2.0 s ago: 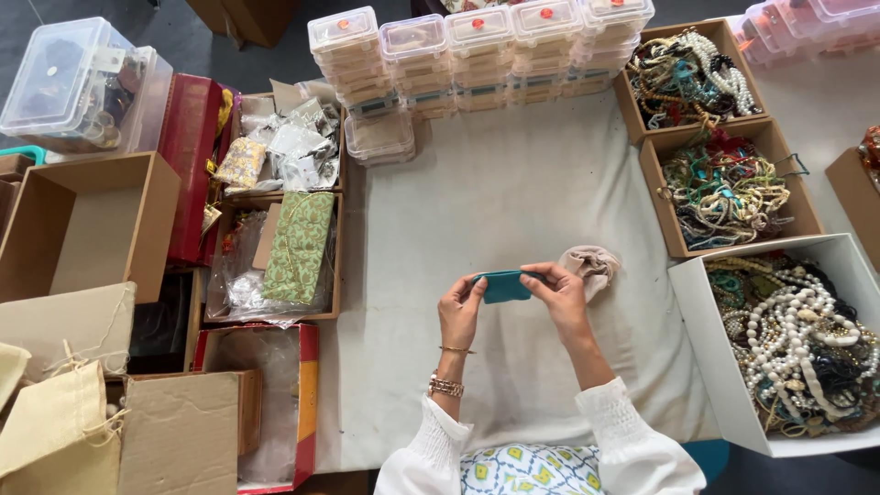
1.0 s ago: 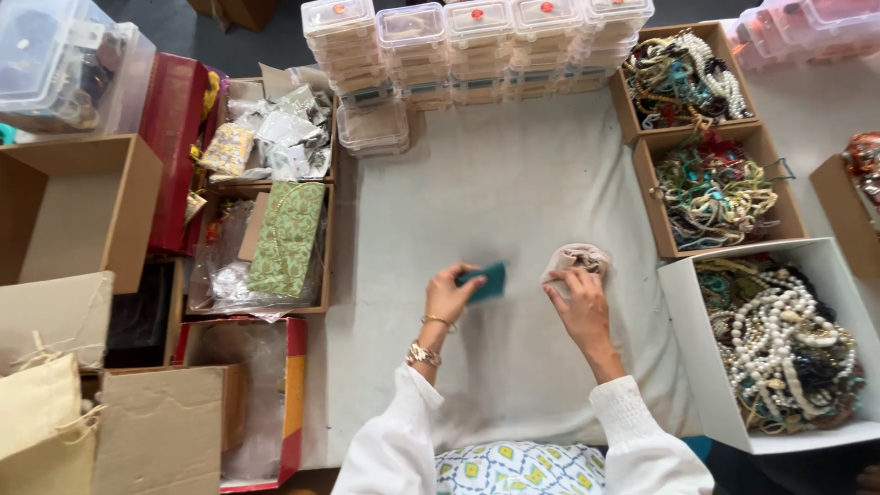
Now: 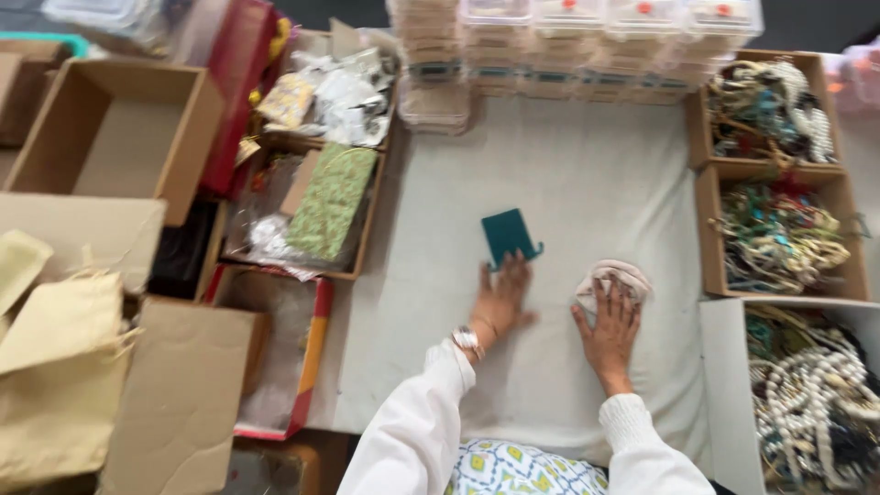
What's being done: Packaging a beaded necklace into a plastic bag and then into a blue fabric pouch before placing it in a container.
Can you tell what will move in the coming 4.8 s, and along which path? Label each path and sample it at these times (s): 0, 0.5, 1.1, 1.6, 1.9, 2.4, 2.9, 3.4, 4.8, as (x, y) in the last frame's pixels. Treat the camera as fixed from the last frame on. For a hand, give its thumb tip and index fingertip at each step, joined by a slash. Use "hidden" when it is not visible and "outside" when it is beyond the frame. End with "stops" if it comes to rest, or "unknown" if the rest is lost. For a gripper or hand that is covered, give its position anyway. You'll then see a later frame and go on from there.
pale pink wiping cloth: (615, 285) (615, 285) (615, 285) (615, 285) (615, 285) (615, 285) (615, 285) (614, 282) (551, 275)
small clear plastic hinged container: hidden hidden hidden hidden hidden outside outside (519, 291) (559, 261)
left hand: (536, 315)/(525, 263) (376, 345)/(377, 337) outside (273, 494)/outside (282, 458)/(246, 491) outside outside (534, 337)/(487, 285) (546, 301)/(531, 256)
right hand: (573, 308)/(600, 278) (565, 313)/(589, 282) (563, 302)/(585, 283) (565, 319)/(577, 300) (560, 318)/(572, 302) (557, 322)/(571, 303) (564, 308)/(577, 298) (582, 304)/(597, 279) (561, 279)/(558, 271)

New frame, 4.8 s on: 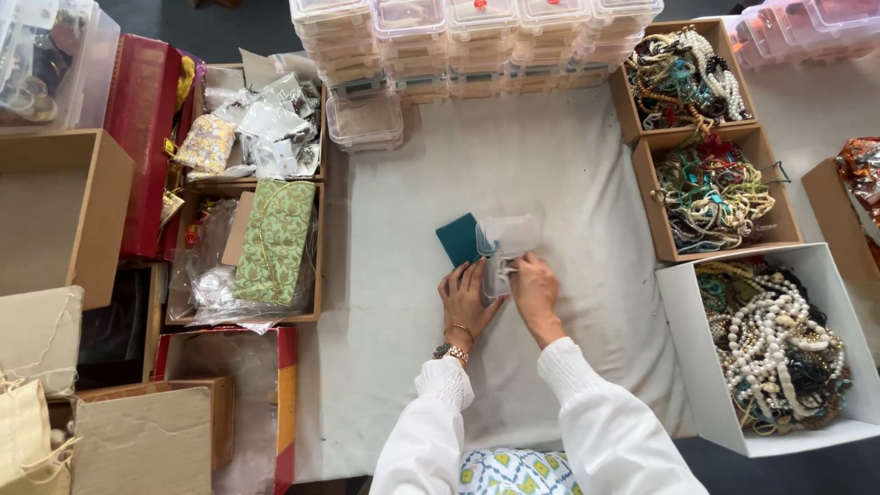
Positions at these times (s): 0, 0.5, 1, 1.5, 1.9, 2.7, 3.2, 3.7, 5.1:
teal fabric drawstring pouch: (461, 241) (461, 241) (461, 241) (461, 241) (461, 241) (461, 241) (461, 241) (461, 241) (492, 266)
pale pink wiping cloth: (506, 269) (493, 278) (492, 271) (492, 274) (489, 282) (487, 275) (588, 265) stops
left hand: (504, 299)/(481, 257) (501, 299)/(482, 258) (498, 300)/(481, 258) (494, 296)/(479, 258) (486, 295)/(479, 257) (492, 298)/(479, 257) (500, 296)/(477, 257) (490, 294)/(466, 261) (474, 278)/(459, 245)
right hand: (514, 274)/(510, 267) (495, 279)/(487, 271) (491, 279)/(490, 278) (485, 290)/(487, 279) (476, 300)/(487, 280) (484, 282)/(487, 274) (596, 268)/(618, 255) (521, 296)/(520, 283) (504, 278)/(512, 267)

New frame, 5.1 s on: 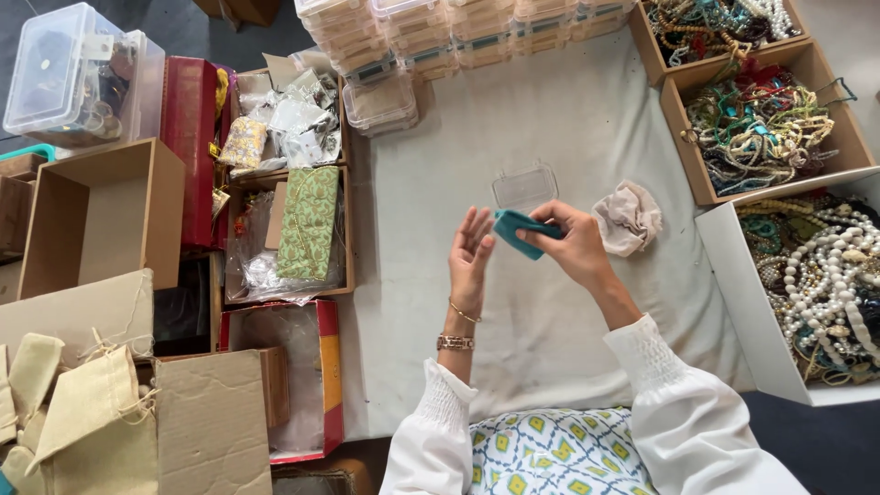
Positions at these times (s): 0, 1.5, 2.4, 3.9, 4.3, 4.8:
left hand: (491, 236)/(477, 207) (506, 249)/(493, 231) (517, 264)/(519, 252) (514, 242)/(522, 225) stops
right hand: (521, 234)/(529, 223) (554, 234)/(551, 220) (540, 215)/(538, 205) (546, 227)/(545, 211) (550, 228)/(542, 213) (551, 237)/(545, 220)

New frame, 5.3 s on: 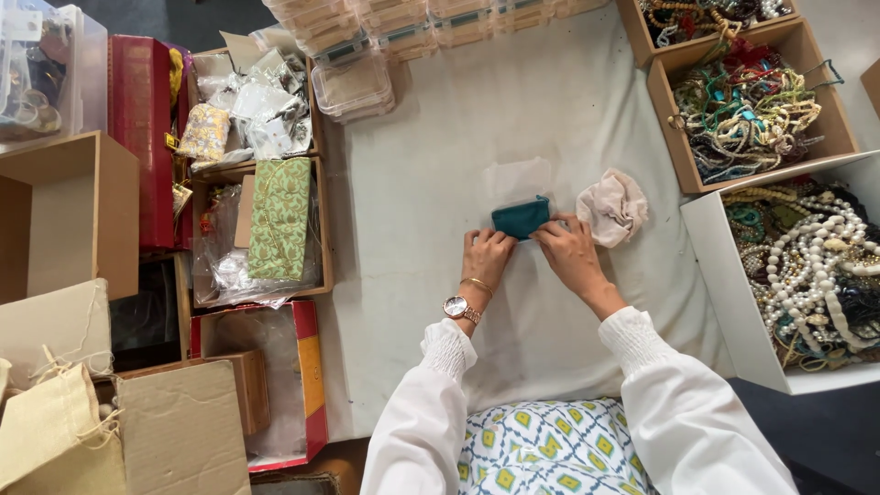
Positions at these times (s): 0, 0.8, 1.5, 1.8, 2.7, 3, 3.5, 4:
right hand: (537, 242)/(534, 235) (541, 228)/(546, 219) (546, 229)/(546, 220) (537, 232)/(538, 226) (543, 213)/(535, 200) (549, 202)/(551, 172) (537, 227)/(545, 186) (544, 217)/(542, 181)

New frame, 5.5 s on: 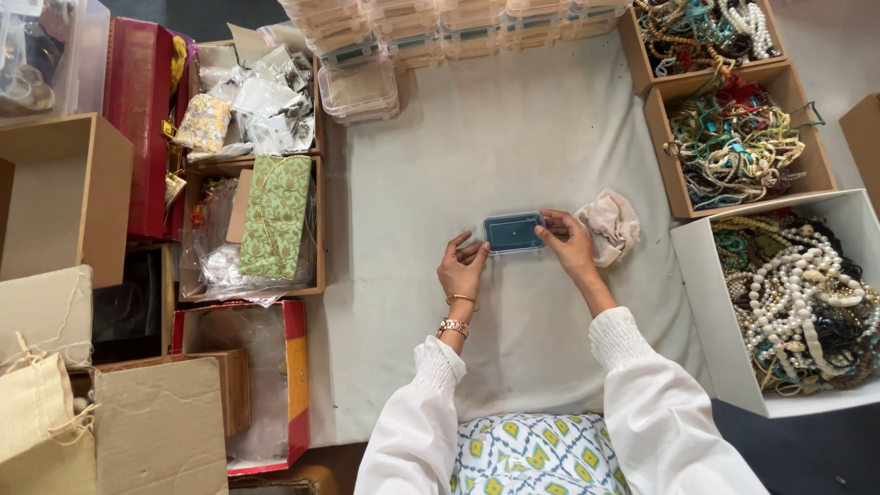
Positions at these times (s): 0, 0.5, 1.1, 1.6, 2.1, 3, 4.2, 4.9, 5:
pale pink wiping cloth: (609, 227) (609, 227) (609, 227) (609, 227) (597, 224) (500, 246) (509, 241) (518, 239) (524, 228)
left hand: (487, 244)/(470, 232) (488, 246)/(477, 225) (491, 248)/(489, 230) (498, 261)/(489, 230) (503, 261)/(488, 226) (499, 262)/(482, 221) stops
right hand: (537, 228)/(541, 211) (538, 229)/(538, 215) (530, 253)/(532, 219) (529, 253)/(531, 218) (564, 236)/(582, 206) (523, 262)/(500, 246) (513, 265)/(500, 246) (519, 251)/(522, 244) (524, 234)/(525, 225)

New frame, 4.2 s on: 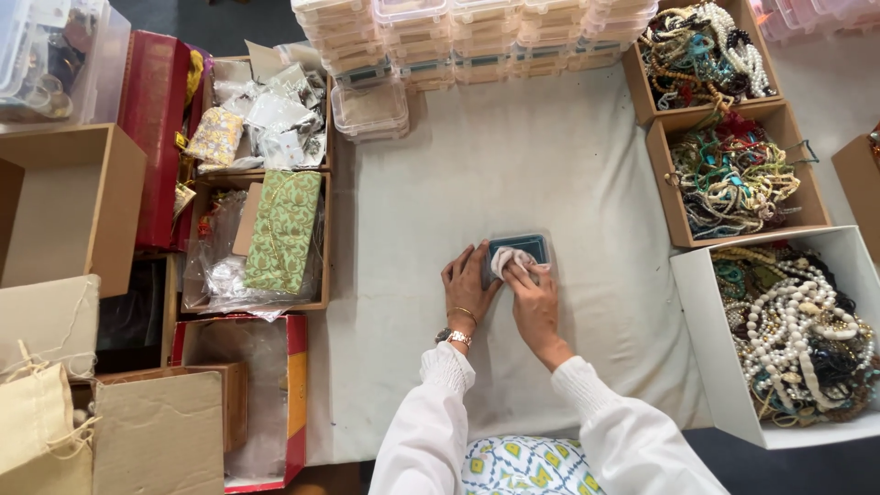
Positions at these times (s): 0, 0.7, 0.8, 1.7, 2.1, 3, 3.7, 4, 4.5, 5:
pale pink wiping cloth: (513, 263) (522, 260) (527, 250) (494, 261) (518, 260) (503, 264) (524, 267) (498, 257) (556, 259) (494, 259)
right hand: (517, 287)/(503, 268) (522, 273)/(525, 266) (527, 256)/(528, 247) (495, 273)/(486, 264) (526, 271)/(513, 259) (510, 276)/(499, 260) (535, 284)/(517, 269) (511, 270)/(500, 248) (562, 260)/(557, 249) (493, 278)/(484, 261)

